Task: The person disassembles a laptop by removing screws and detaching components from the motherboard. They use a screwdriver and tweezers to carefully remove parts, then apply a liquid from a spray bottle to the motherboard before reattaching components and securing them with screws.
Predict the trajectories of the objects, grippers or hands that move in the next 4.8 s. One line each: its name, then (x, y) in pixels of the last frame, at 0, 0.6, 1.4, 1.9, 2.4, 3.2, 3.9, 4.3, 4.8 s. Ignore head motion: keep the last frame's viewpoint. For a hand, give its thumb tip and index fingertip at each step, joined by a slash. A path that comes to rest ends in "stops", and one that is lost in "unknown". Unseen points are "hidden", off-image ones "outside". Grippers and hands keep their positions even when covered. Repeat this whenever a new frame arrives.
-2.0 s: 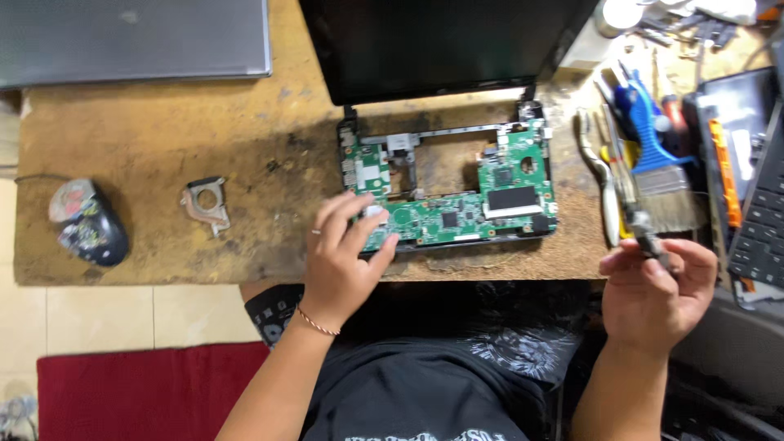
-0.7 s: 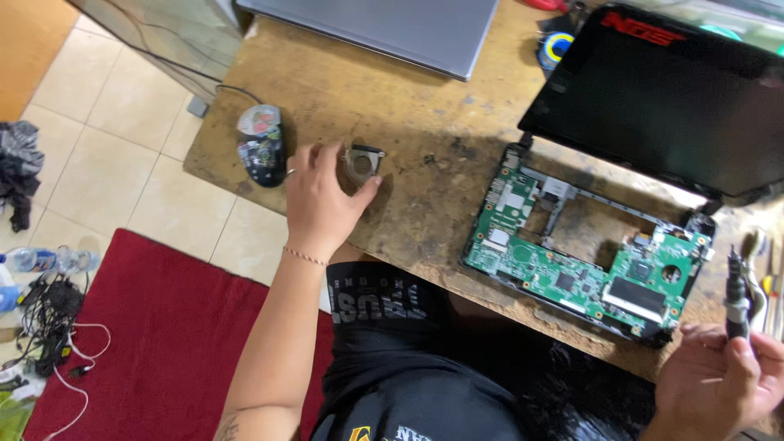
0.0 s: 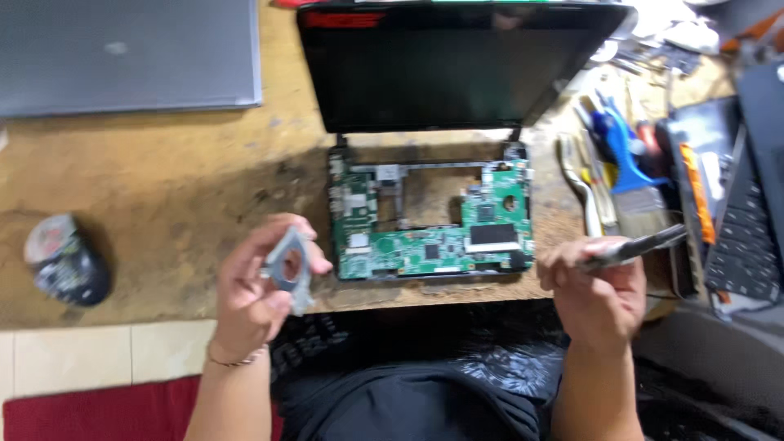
metal heatsink with copper pipe: (289, 266) (527, 247) (511, 229) (511, 192) (504, 193) stops
gray and black precision screwdriver: (631, 249) (618, 244) (540, 252) (535, 203) (532, 200) (528, 200) (529, 197) (531, 200) (536, 203)
left hand: (287, 294)/(296, 229) (513, 261)/(511, 236) (511, 249)/(521, 206) (469, 220)/(468, 194) (468, 218)/(466, 201) (467, 217)/(465, 203) (468, 214)/(470, 200) (474, 228)/(483, 209) (474, 228)/(483, 210)
right hand: (571, 277)/(587, 254) (541, 248)/(576, 268) (523, 254)/(553, 248) (522, 207)/(547, 205) (519, 212)/(540, 202) (516, 212)/(537, 204) (520, 211)/(540, 203) (519, 212)/(540, 207) (525, 215)/(544, 210)

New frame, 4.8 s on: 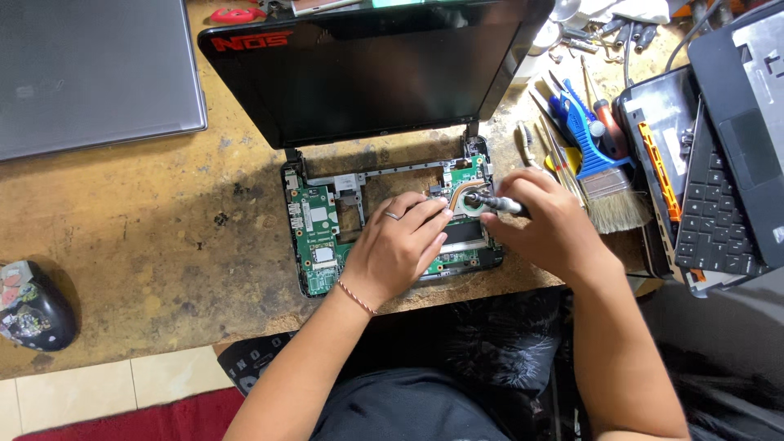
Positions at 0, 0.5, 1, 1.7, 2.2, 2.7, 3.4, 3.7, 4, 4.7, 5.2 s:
gray and black precision screwdriver: (501, 205) (595, 202) (555, 223) (533, 223) (492, 228) (494, 221) (497, 218) (496, 215) stops
left hand: (441, 234)/(448, 216) (443, 237)/(455, 215) (442, 241)/(456, 215) (441, 240)/(454, 217) (441, 241)/(454, 216) (441, 242)/(454, 217) (441, 242)/(449, 219) (440, 241)/(448, 218) (437, 235)/(439, 213) (431, 228)/(431, 210) (430, 228)/(430, 209)
right hand: (491, 217)/(509, 211) (605, 214)/(629, 203) (536, 233)/(560, 218) (510, 230)/(527, 219) (477, 250)/(503, 225) (479, 244)/(501, 199) (488, 222)/(498, 174) (479, 218)/(532, 214) (484, 220)/(518, 195) (491, 221)/(505, 170) (481, 217)/(530, 210)

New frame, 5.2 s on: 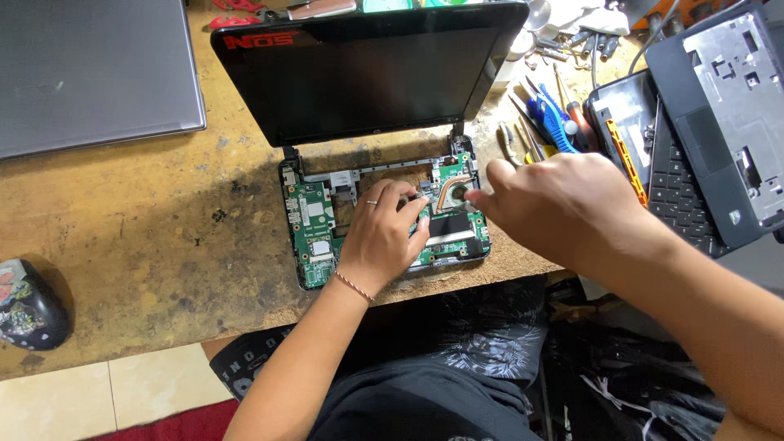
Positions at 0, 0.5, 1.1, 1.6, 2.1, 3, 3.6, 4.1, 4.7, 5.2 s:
gray and black precision screwdriver: (484, 196) (483, 195) (488, 202) (477, 196) (468, 198) (444, 193) (440, 200) (447, 192) stops
right hand: (473, 199)/(518, 192) (469, 200)/(510, 189) (484, 212)/(505, 197) (472, 200)/(489, 190) (465, 202)/(478, 195) (437, 197)/(477, 191) (435, 212)/(449, 175) (454, 188)/(463, 172) (437, 193)/(481, 187) (436, 197)/(475, 182)

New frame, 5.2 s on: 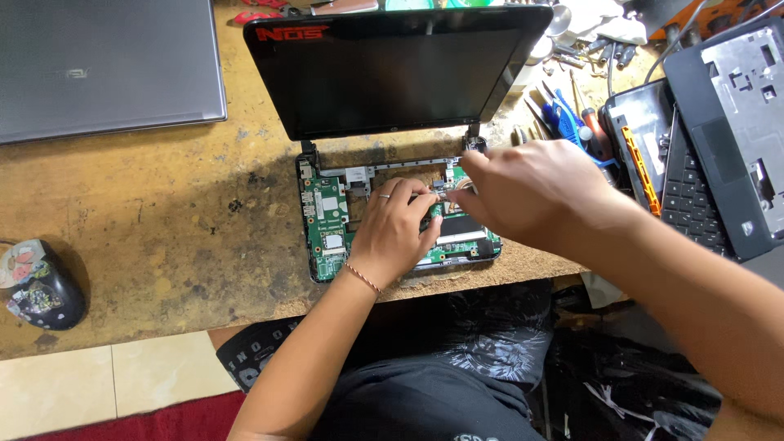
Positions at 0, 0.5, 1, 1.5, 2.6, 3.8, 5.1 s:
gray and black precision screwdriver: (463, 189) (459, 189) (460, 195) (460, 201) (362, 244) (159, 272) (159, 272)
left hand: (437, 217)/(435, 200) (438, 218)/(437, 200) (438, 218)/(437, 199) (437, 221)/(436, 202) (359, 288)/(366, 263) (334, 263)/(316, 229) (480, 267)/(486, 223)
right hand: (451, 194)/(489, 182) (451, 199)/(489, 182) (454, 204)/(487, 195) (458, 206)/(484, 193) (377, 306)/(373, 303) (482, 231)/(501, 208) (520, 217)/(523, 201)

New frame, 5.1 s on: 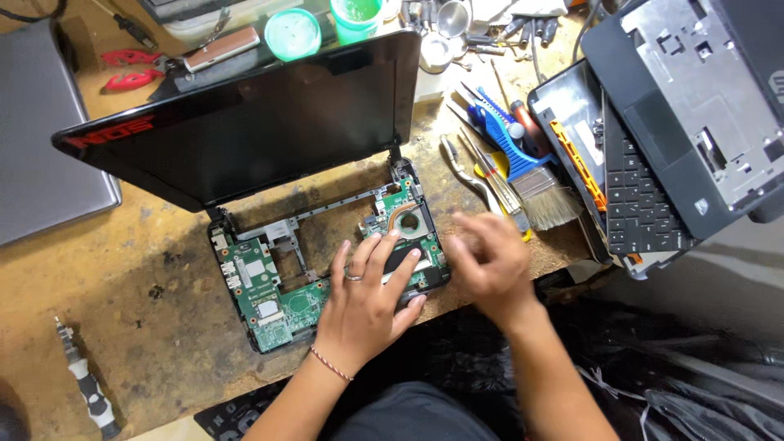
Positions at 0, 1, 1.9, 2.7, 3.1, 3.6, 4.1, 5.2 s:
silver metal tweezers: (488, 170) (465, 251) (421, 249) stops
left hand: (422, 297)/(417, 251) (414, 295)/(411, 271) (417, 294)/(402, 274) stops
right hand: (452, 237)/(452, 220) (439, 237)/(454, 238) (394, 225)/(395, 225) stops

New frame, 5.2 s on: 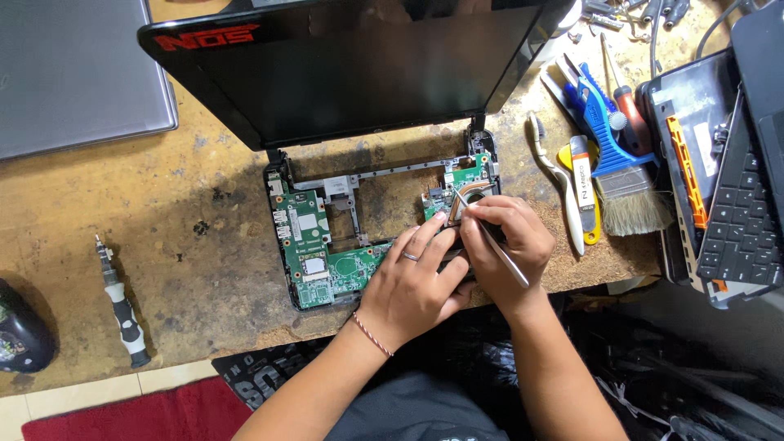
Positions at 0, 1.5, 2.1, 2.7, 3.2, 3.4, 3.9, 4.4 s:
silver metal tweezers: (492, 240) (489, 240) (492, 239) (523, 238) (480, 258) stops
left hand: (473, 283)/(461, 257) (472, 282)/(461, 258) (473, 283)/(462, 257) (475, 282)/(463, 272) (463, 289)/(451, 295) stops
right hand: (465, 208)/(469, 213) (462, 209)/(465, 214) (466, 206)/(468, 211) (489, 217)/(503, 213) (447, 222)/(451, 231) stops

